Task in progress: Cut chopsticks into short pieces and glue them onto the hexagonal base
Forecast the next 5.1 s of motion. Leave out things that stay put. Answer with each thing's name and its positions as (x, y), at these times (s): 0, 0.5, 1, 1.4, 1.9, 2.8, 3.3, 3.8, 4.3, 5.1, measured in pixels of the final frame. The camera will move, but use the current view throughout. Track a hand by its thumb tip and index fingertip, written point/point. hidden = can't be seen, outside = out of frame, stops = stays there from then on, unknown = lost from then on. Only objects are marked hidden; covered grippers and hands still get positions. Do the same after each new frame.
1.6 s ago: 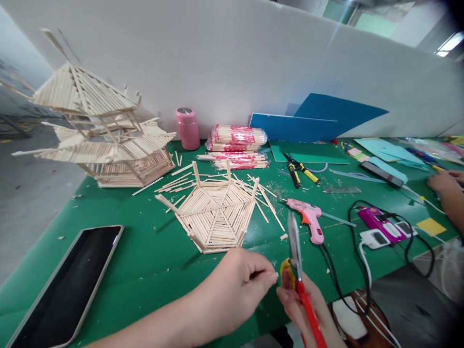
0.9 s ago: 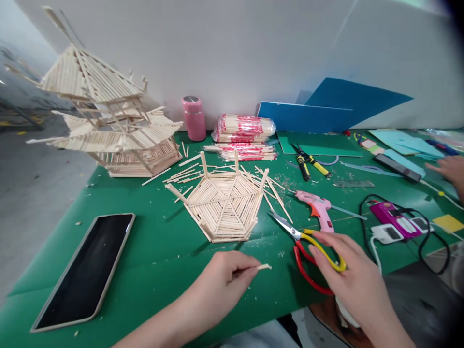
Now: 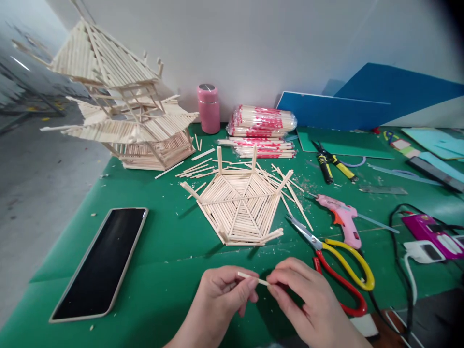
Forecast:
short chopstick piece: (255, 279) (302, 212) (241, 224) (239, 232) stops
left hand: (262, 276)/(263, 286) (223, 268)/(228, 265) (223, 252)/(226, 224) (225, 249)/(229, 226) (222, 248)/(230, 231) (221, 251)/(230, 235) (222, 248)/(230, 233) (225, 241)/(231, 233) (222, 246)/(228, 229) (220, 249)/(229, 233)
right hand: (275, 288)/(266, 288) (307, 225)/(303, 222) (251, 226)/(249, 230) (250, 230)/(253, 233) (249, 235)/(252, 236) stops

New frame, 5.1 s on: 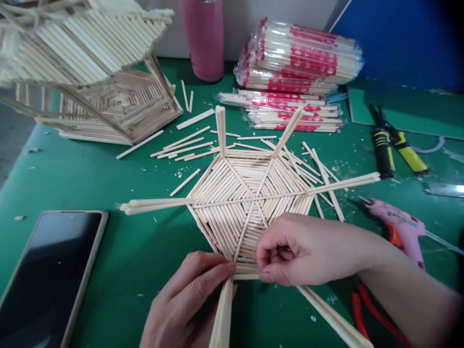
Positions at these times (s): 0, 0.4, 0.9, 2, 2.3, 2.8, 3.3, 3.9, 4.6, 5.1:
scissors with red and yellow handles: (367, 305) (367, 305) (367, 305) (367, 305) (367, 305) (364, 281) (356, 318) outside outside outside
short chopstick piece: (252, 276) (253, 278) (253, 277) outside outside outside outside outside outside outside

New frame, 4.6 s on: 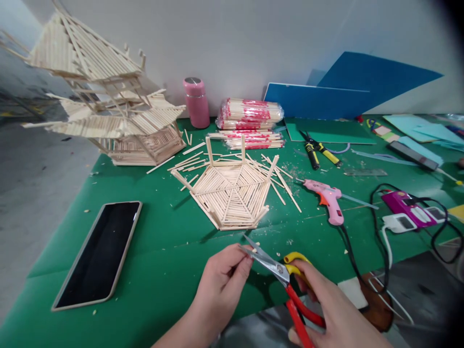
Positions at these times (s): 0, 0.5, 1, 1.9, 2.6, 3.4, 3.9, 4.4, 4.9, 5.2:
scissors with red and yellow handles: (289, 281) (289, 291) (289, 290) (287, 284) (286, 288) (284, 286) (285, 280) (285, 286) (322, 250) (310, 232)
short chopstick piece: (248, 254) (253, 256) (255, 258) (253, 257) (256, 253) (255, 249) (254, 251) (254, 253) (245, 261) (222, 259)
left hand: (251, 257)/(256, 275) (250, 263)/(251, 291) (253, 270)/(259, 291) (249, 261)/(259, 279) (249, 264)/(259, 275) (247, 262)/(260, 264) (253, 253)/(263, 271) (252, 262)/(257, 283) (245, 266)/(252, 268) (225, 259)/(234, 260)
right hand: (297, 323)/(291, 267) (292, 317)/(284, 294) (292, 318)/(281, 282) (285, 309)/(283, 273) (289, 316)/(277, 286) (286, 309)/(276, 282) (282, 306)/(279, 270) (287, 313)/(276, 287) (301, 253)/(306, 249) (312, 239)/(315, 225)

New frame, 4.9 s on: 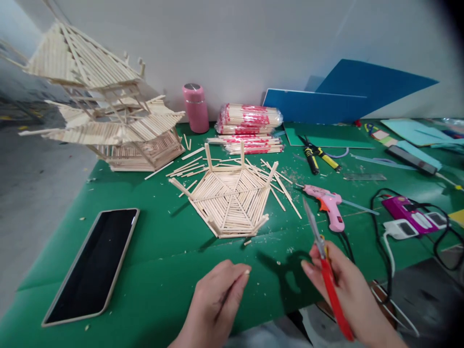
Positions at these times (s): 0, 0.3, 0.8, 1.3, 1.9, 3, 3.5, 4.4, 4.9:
scissors with red and yellow handles: (324, 259) (311, 239) (309, 234) (309, 240) stops
short chopstick piece: (245, 273) (221, 271) (247, 267) (243, 275) (251, 201) (231, 224) (232, 225) (233, 227) (237, 226)
left hand: (245, 278)/(252, 280) (225, 270)/(233, 272) (239, 269)/(247, 271) (236, 278)/(243, 288) (203, 230)/(208, 231) (218, 234)/(224, 220) (219, 231)/(226, 221) (224, 233)/(228, 225) (226, 230)/(230, 227)
right hand: (302, 263)/(307, 258) (313, 247)/(316, 232) (307, 248)/(303, 235) (258, 278)/(249, 279) (258, 200)/(252, 206) (243, 226)/(243, 231) (242, 226)/(243, 230) (241, 226)/(241, 231) (266, 227)/(251, 218)

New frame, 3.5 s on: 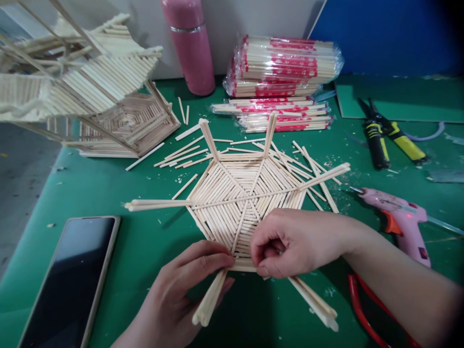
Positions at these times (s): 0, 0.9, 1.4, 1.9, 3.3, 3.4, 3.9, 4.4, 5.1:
short chopstick piece: (248, 269) (250, 269) (256, 265) (259, 271) (257, 273) (257, 273) (256, 269) (253, 274) (251, 267)
left hand: (227, 278)/(239, 267) (235, 277)/(243, 269) (238, 274)/(245, 274) (241, 275)/(243, 282) (242, 286)/(239, 271) (242, 285)/(239, 270) (237, 279)/(237, 263) (236, 278)/(239, 264) (233, 274)/(242, 267)
right hand: (266, 274)/(266, 280) (264, 273)/(263, 278) (303, 270)/(279, 254) (276, 279)/(270, 265) (278, 279)/(274, 273) (279, 280)/(274, 273) (279, 281)/(272, 271) (280, 277)/(273, 274) (278, 273)/(268, 273)

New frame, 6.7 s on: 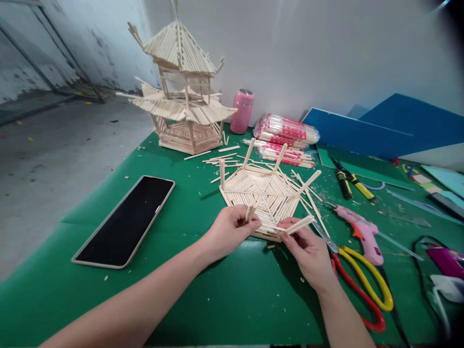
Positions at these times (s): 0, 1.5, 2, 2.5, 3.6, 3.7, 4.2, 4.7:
short chopstick piece: (269, 228) (266, 226) (267, 225) (266, 226) (259, 222) (259, 220) (300, 178) (283, 262)
left hand: (261, 224)/(262, 231) (252, 229)/(255, 222) (257, 228)/(253, 220) (236, 232)/(247, 221) (253, 222)/(255, 226) (253, 221)/(254, 227) (243, 225)/(247, 209) (294, 268)/(290, 285)
right hand: (284, 235)/(278, 232) (282, 238)/(281, 221) (283, 235)/(281, 219) (295, 218)/(286, 212) (267, 227)/(266, 227) (267, 226)/(266, 226) (299, 180)/(299, 183) (292, 274)/(285, 275)

